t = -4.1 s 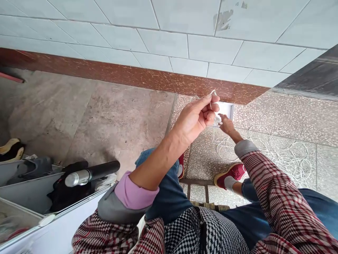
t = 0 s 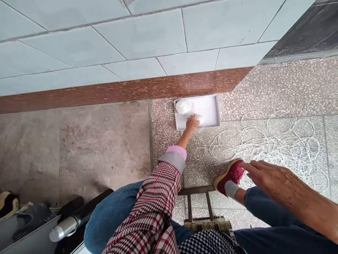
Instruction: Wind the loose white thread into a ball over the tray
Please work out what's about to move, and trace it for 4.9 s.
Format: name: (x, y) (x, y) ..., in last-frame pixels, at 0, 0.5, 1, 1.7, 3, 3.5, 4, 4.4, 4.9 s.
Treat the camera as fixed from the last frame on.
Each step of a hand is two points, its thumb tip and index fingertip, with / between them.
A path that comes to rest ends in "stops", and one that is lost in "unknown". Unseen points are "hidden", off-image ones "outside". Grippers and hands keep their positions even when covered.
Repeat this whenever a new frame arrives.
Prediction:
ball of white thread: (199, 120) (195, 115) (206, 195) (222, 182) (203, 162) (204, 155) (196, 164) (194, 160) (192, 158)
loose white thread: (275, 150) (275, 150) (305, 188) (311, 193) (306, 203) (307, 206) (305, 206) (296, 198) (292, 196)
left hand: (198, 122)/(198, 116) (196, 116)/(199, 109) (202, 171)/(210, 139) (214, 164)/(213, 137) (208, 155)/(206, 132) (210, 150)/(199, 127) (204, 150)/(192, 127) (203, 148)/(195, 118) (201, 146)/(191, 123)
right hand: (248, 184)/(242, 176) (243, 148)/(233, 144) (206, 145)/(200, 136) (216, 143)/(217, 146) (211, 159)/(214, 161) (212, 163)/(215, 165) (209, 167)/(212, 169) (206, 161)/(212, 167) (206, 162)/(212, 167)

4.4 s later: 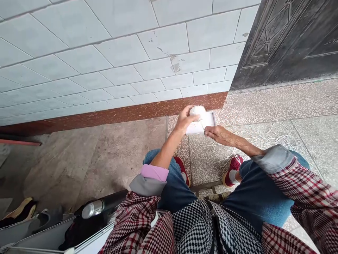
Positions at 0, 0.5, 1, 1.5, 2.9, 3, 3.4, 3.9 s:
ball of white thread: (198, 114) (198, 116) (200, 115) (202, 116) (207, 120) (202, 117) (210, 129) (206, 130)
loose white thread: (255, 141) (252, 140) (253, 141) (248, 146) (242, 146) (241, 146) (239, 145) (234, 146)
left hand: (202, 118)/(198, 108) (202, 121)/(196, 112) (203, 121)/(198, 111) (204, 120)/(199, 111) (206, 126)/(203, 115) (202, 120)/(196, 113) (207, 134)/(208, 123) (204, 132)/(205, 124)
right hand: (205, 130)/(209, 135) (205, 130)/(209, 135) (205, 132)/(209, 137) (205, 128)/(211, 133) (207, 124)/(211, 130) (205, 128)/(209, 134) (211, 117)/(215, 122) (208, 121)/(212, 126)

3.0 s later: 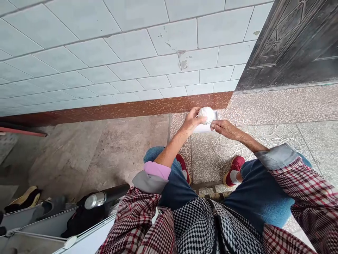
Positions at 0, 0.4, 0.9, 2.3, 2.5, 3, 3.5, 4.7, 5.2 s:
ball of white thread: (206, 116) (214, 128) (210, 129) (205, 122) (213, 125) (209, 124) (201, 118) (190, 111) (122, 116)
loose white thread: (246, 146) (243, 145) (239, 146) (239, 147) (238, 147) (239, 148) (239, 150) (236, 147) (241, 146)
left hand: (207, 119)/(201, 111) (211, 132)/(212, 122) (208, 131)/(210, 123) (208, 130)/(208, 121) (209, 129)/(211, 119) (210, 129)/(207, 119) (205, 123)/(202, 114) (188, 114)/(190, 108) (124, 110)/(124, 114)
right hand: (209, 127)/(212, 133) (216, 116)/(219, 122) (213, 119)/(217, 126) (214, 122)/(217, 128) (214, 119)/(220, 126) (214, 116)/(216, 124) (207, 127)/(212, 134) (209, 111)/(208, 114) unknown

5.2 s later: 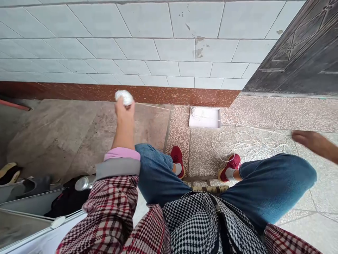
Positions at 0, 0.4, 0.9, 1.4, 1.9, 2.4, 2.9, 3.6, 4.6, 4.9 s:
ball of white thread: (124, 98) (152, 89) (208, 97) (217, 115) (216, 115) (214, 115) (200, 105) (211, 117) (211, 119) (205, 105)
loose white thread: (243, 144) (247, 145) (234, 139) (237, 141) (236, 141) (237, 141) (238, 145) (235, 140) (235, 141) (234, 143)
left hand: (127, 93)/(126, 96) (152, 87)/(148, 89) (209, 96)/(205, 98) (214, 115)/(215, 111) (213, 118)/(215, 108) (214, 121)/(211, 113) (201, 106)/(198, 100) (211, 125)/(212, 114) (211, 126)/(211, 115) (208, 109)/(201, 104)

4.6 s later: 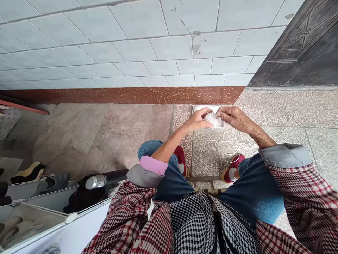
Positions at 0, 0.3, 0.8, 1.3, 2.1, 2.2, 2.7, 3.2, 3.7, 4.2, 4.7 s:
ball of white thread: (212, 120) (206, 106) (209, 108) (214, 113) (211, 119) (217, 126) (210, 119) (207, 110) (212, 110) (217, 117) (219, 120)
left hand: (212, 128)/(212, 116) (208, 110)/(202, 104) (208, 113)/(209, 103) (211, 116)/(211, 106) (210, 126)/(207, 115) (213, 130)/(215, 119) (211, 126)/(210, 116) (208, 112)/(206, 101) (211, 113)/(207, 107) (212, 120)/(214, 108) (218, 127)/(215, 114)
right hand: (214, 115)/(218, 121) (208, 122)/(215, 128) (212, 117)/(217, 123) (215, 114)/(220, 121) (215, 117)/(217, 122) (220, 111)/(223, 117) (213, 118)/(215, 125) (209, 127)/(213, 132) (213, 118)/(218, 124) (218, 112)/(223, 119) (220, 110)/(224, 116)

